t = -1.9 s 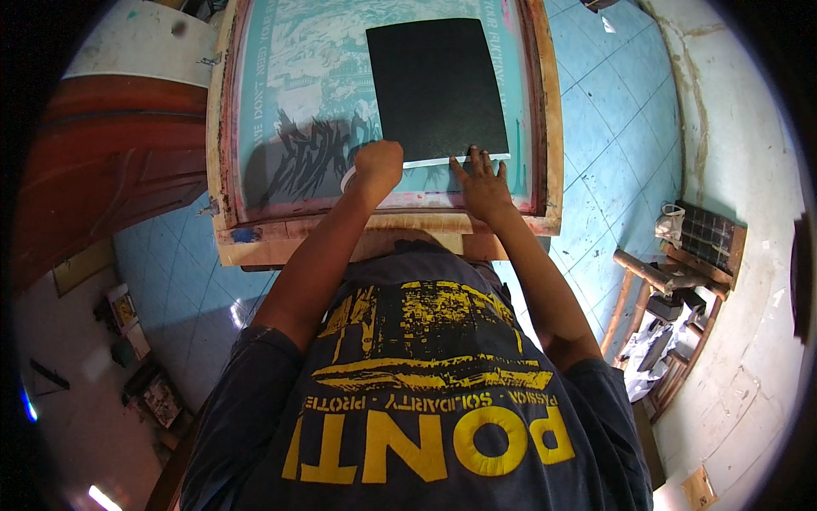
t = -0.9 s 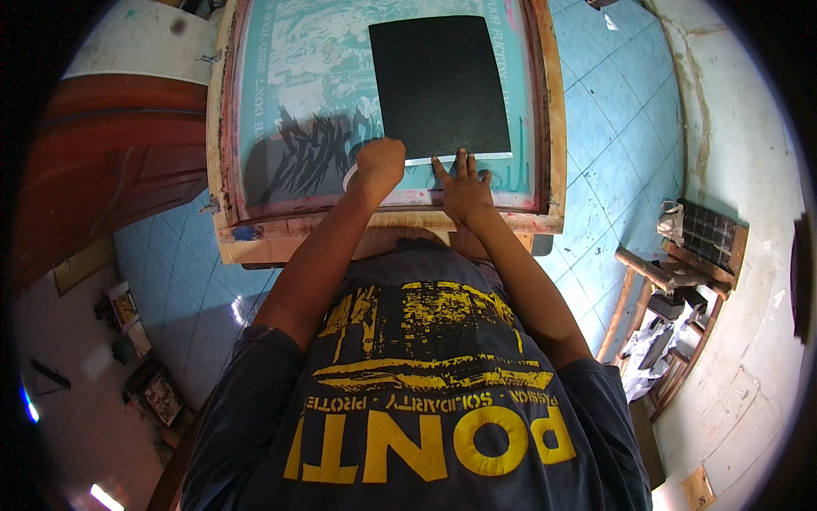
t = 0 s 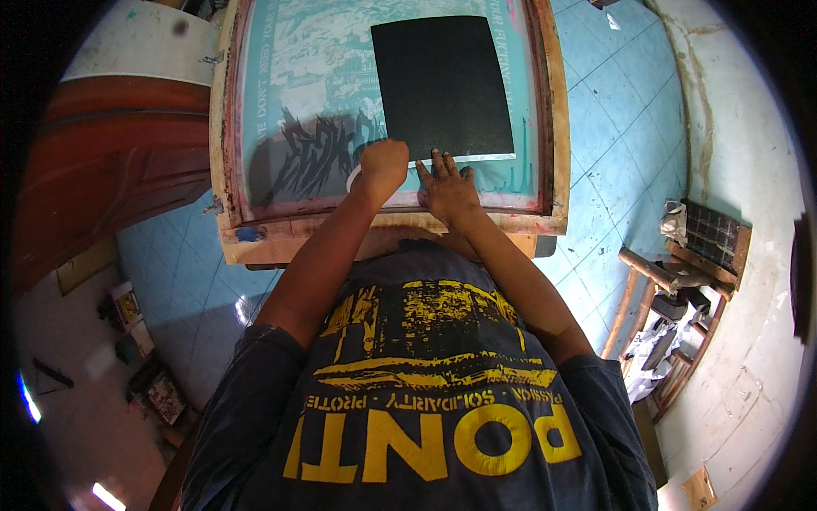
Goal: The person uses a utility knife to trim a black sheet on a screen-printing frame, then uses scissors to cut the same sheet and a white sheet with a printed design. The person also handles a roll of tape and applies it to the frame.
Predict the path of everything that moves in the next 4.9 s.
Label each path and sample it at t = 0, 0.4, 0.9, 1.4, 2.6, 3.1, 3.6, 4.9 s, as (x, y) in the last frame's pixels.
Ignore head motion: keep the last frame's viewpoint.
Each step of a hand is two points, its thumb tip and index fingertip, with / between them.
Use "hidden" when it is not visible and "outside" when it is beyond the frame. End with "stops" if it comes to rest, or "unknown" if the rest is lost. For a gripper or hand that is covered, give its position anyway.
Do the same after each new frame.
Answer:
roll of white tape: (355, 180) (359, 185) (364, 192) (365, 196) (367, 196) (367, 194) (372, 193) (368, 183)
left hand: (394, 164)/(394, 161) (396, 169)/(388, 164) (382, 173)/(377, 168) (380, 173)/(374, 166) (392, 169)/(374, 168) (392, 170)/(375, 162) (394, 168)/(392, 167) (419, 177)/(416, 174)
right hand: (428, 192)/(422, 162) (426, 192)/(422, 162) (428, 192)/(423, 162) (432, 191)/(422, 161) (433, 188)/(436, 158) (496, 179)/(517, 154) (413, 164)/(412, 175) (426, 159)/(428, 168)

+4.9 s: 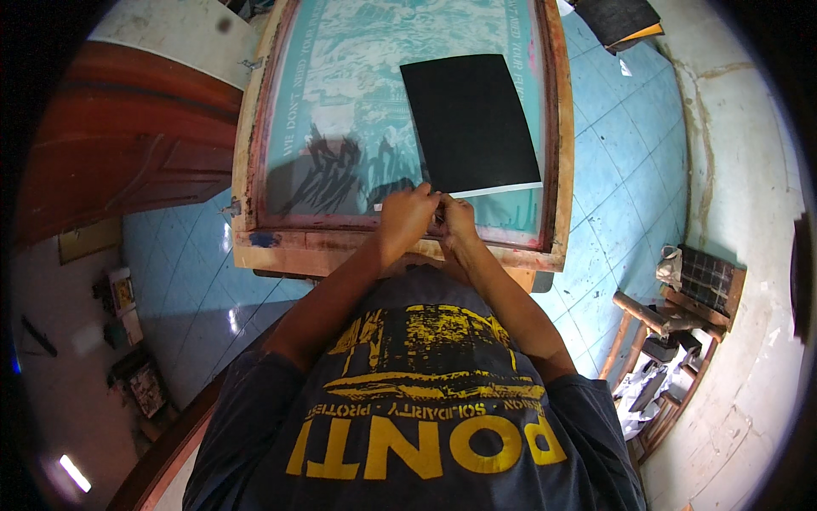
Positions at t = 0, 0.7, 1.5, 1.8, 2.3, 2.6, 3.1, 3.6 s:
roll of white tape: (384, 207) (413, 216) (448, 227) (439, 217) (423, 215) (414, 214) (401, 212) (403, 219)
left hand: (431, 207)/(429, 204) (414, 197)/(415, 193) (455, 208)/(456, 187) (451, 207)/(449, 202) (436, 200)/(432, 196) (428, 198)/(423, 192) (425, 192)/(416, 194) (425, 196)/(416, 196)
right hand: (439, 191)/(440, 199) (451, 202)/(443, 203) (490, 201)/(494, 205) (533, 186)/(538, 186) (541, 172)/(546, 172) stops

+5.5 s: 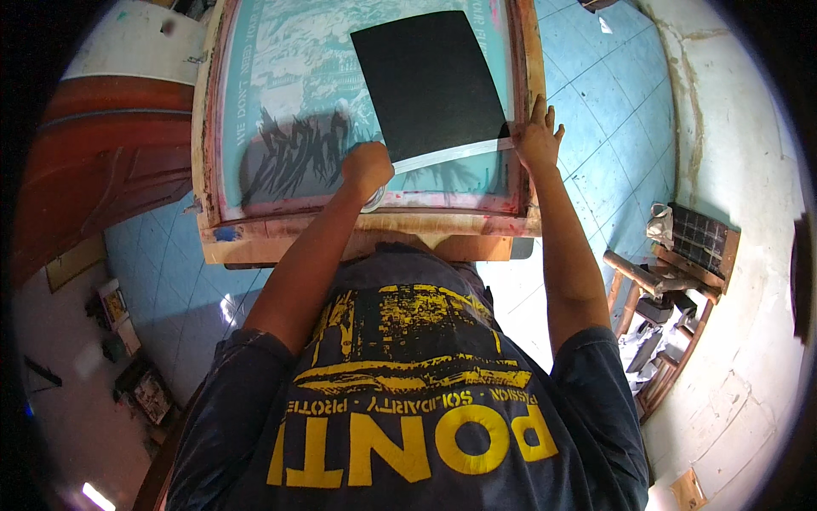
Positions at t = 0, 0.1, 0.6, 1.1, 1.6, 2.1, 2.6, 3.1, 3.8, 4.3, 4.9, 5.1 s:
black sheet: (429, 83) (429, 83) (429, 83) (429, 83) (429, 83) (429, 83) (429, 83) (433, 84) (431, 82) (437, 82) (502, 215) (553, 259)
roll of white tape: (371, 198) (372, 201) (373, 198) (372, 200) (371, 200) (373, 196) (376, 196) (372, 192) (397, 185) (322, 230) (402, 282) (455, 296)
left hand: (387, 167)/(379, 164) (389, 170)/(379, 165) (389, 165)/(378, 161) (390, 166)/(381, 162) (384, 166)/(381, 163) (390, 166)/(379, 161) (390, 168)/(381, 162) (397, 166)/(388, 167) (399, 176)/(395, 174) (315, 211)/(320, 210) (400, 280)/(406, 280) (450, 293)/(456, 293)
right hand: (518, 132)/(528, 112) (518, 133)/(530, 112) (518, 126)/(529, 114) (517, 125)/(529, 100) (518, 124)/(531, 100) (523, 123)/(533, 99) (476, 164)/(508, 140) (431, 163)/(436, 167) (405, 155)/(411, 162) (420, 148)/(415, 161) (480, 303)/(482, 292) (536, 338)/(537, 326)

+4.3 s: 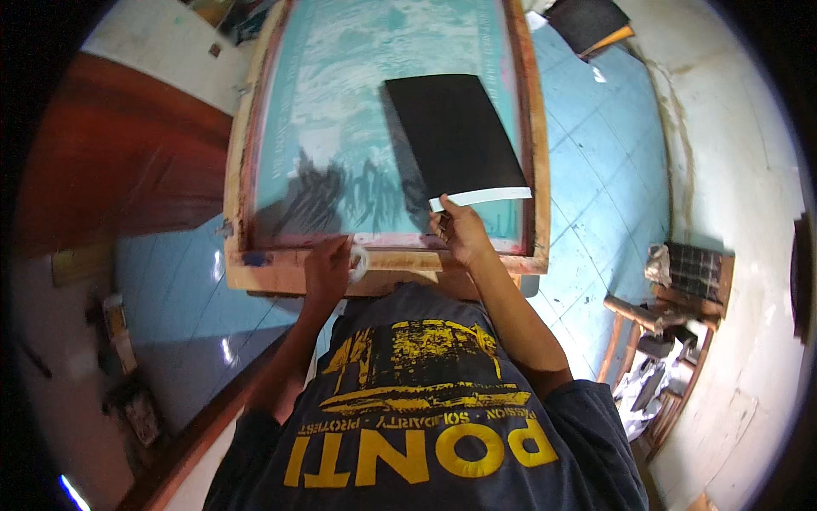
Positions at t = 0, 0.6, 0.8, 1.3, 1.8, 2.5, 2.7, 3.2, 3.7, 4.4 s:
black sheet: (457, 138) (514, 253) (559, 292) (626, 401) (605, 410) (620, 400) (619, 411) (656, 421) (659, 455) (603, 486)
roll of white tape: (356, 263) (425, 315) (473, 329) (590, 344) (667, 344) (665, 347) (668, 351) (672, 361) (672, 361) hidden
left hand: (349, 246)/(352, 247) (423, 314)/(427, 315) (467, 326)/(472, 328) (597, 340)/(590, 335) (662, 343)/(662, 339) (655, 351)/(658, 350) (657, 358)/(662, 354) (654, 450)/(647, 453) (629, 468)/(628, 468) (588, 480)/(587, 478)
right hand: (442, 196)/(438, 207) (496, 333)/(497, 325) (547, 366)/(546, 357) (581, 428)/(575, 427) (594, 418)/(591, 416) (624, 415)/(622, 414) (624, 421)/(621, 420) (642, 418)/(637, 419) (621, 470)/(616, 472) (583, 481)/(580, 478)

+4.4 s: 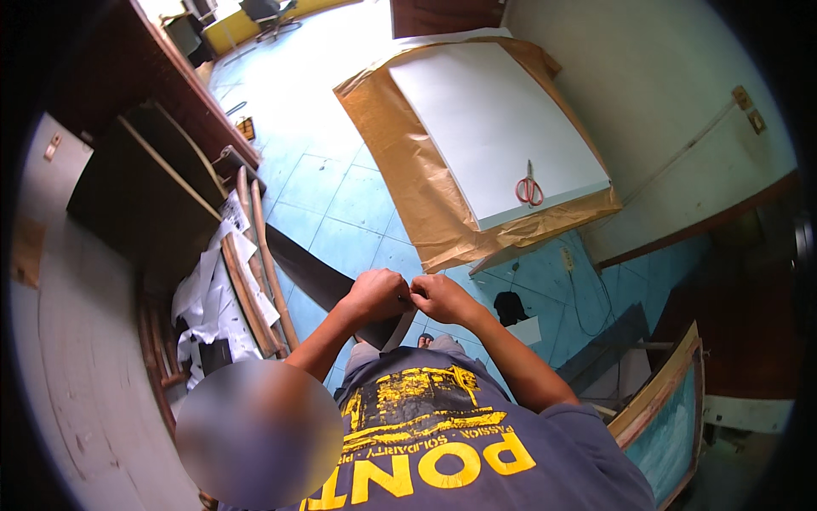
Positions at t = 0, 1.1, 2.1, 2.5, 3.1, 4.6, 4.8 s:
black sheet: (325, 286) (387, 199) (413, 134) (393, 129) (343, 123) (503, 284) (518, 335)
red-handled scissors: (529, 185) (529, 185) (529, 185) (532, 188) (526, 185) (516, 352) (531, 393)
left hand: (408, 305)/(399, 300) (396, 158)/(390, 167) (388, 102)/(382, 107) (363, 104)/(359, 109) (282, 98)/(274, 102) (397, 303)/(418, 310) (439, 337)/(451, 337)
right hand: (412, 297)/(416, 297) (453, 337)/(448, 345) (466, 312)/(458, 317) (530, 213)/(539, 214) (522, 199)/(529, 196) (504, 320)/(508, 337) (523, 365)/(525, 380)

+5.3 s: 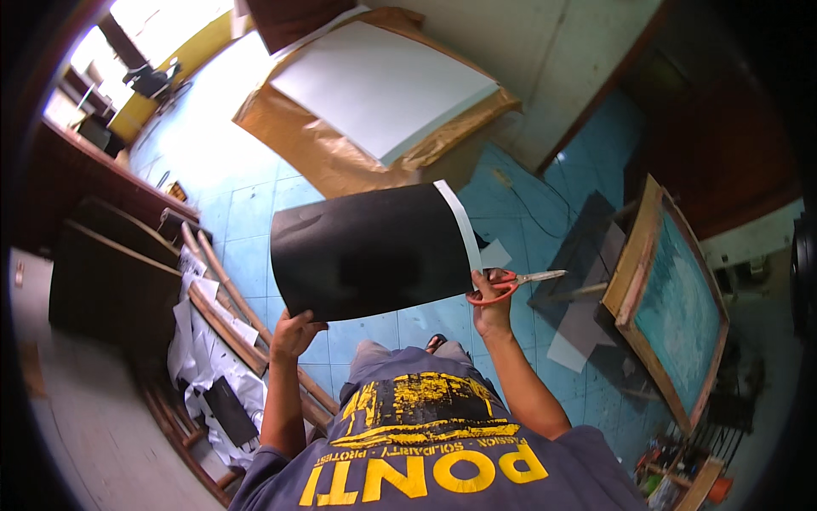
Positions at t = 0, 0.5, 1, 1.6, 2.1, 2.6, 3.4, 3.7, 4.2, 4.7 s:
black sheet: (373, 250) (292, 324) (244, 337) (246, 341) (247, 346) (246, 348) (253, 344) (255, 341) (261, 339) (261, 338)
red-handled scissors: (513, 282) (324, 325) (267, 392) (269, 408) (268, 421) (265, 430) (270, 428) (269, 428) (273, 425) (272, 421)
left hand: (297, 311)/(311, 295) (314, 320)/(322, 310) (277, 336)/(283, 326) (283, 346)/(287, 332) (286, 350)/(292, 335) (284, 352)/(293, 339) (296, 357)/(306, 342) (300, 356)/(309, 340) (306, 359)/(321, 349) (314, 362)/(322, 353)
right hand: (474, 274)/(491, 277) (343, 306)/(356, 300) (328, 368)/(350, 380) (327, 367)/(348, 381) (329, 371)/(349, 387) (330, 375)/(349, 394) (334, 372)/(358, 398) (333, 374)/(359, 399) (336, 367)/(357, 395) (335, 365)/(359, 396)

